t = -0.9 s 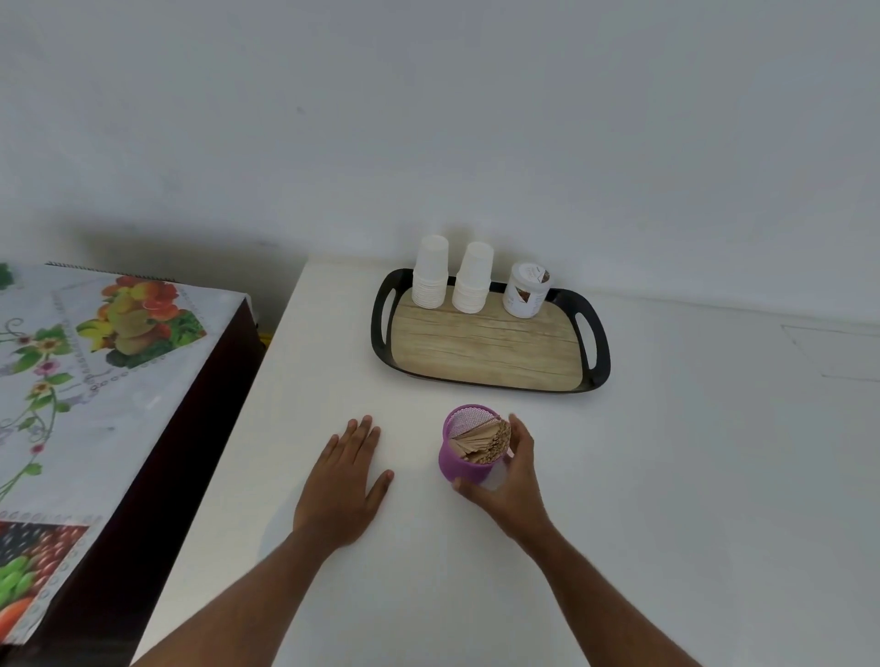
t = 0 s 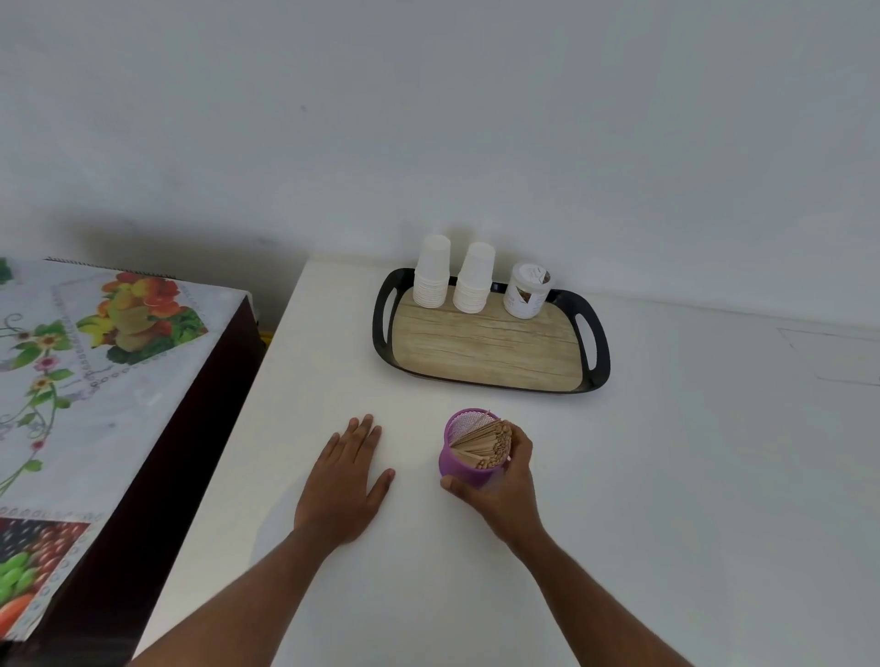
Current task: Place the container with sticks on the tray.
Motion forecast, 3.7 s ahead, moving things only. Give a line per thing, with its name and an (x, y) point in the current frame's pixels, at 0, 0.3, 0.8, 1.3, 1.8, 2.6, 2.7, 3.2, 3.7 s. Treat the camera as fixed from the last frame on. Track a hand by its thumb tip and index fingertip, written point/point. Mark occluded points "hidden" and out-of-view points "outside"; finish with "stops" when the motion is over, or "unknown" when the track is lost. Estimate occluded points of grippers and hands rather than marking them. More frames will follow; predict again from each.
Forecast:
purple container with wooden sticks: (474, 448) (485, 434) (463, 457) (465, 456) (471, 454) (473, 419) (469, 397) (436, 330) (419, 329)
left hand: (388, 467)/(375, 425) (386, 468)/(374, 425) (388, 468)/(374, 424) (388, 468)/(374, 424) (387, 468)/(375, 424) (379, 442)/(361, 401) stops
right hand: (441, 483)/(495, 426) (450, 468)/(488, 418) (441, 482)/(475, 424) (433, 483)/(480, 426) (437, 486)/(484, 436) (443, 448)/(485, 398) (438, 425)/(481, 376) (412, 345)/(449, 312) (395, 341)/(432, 312)

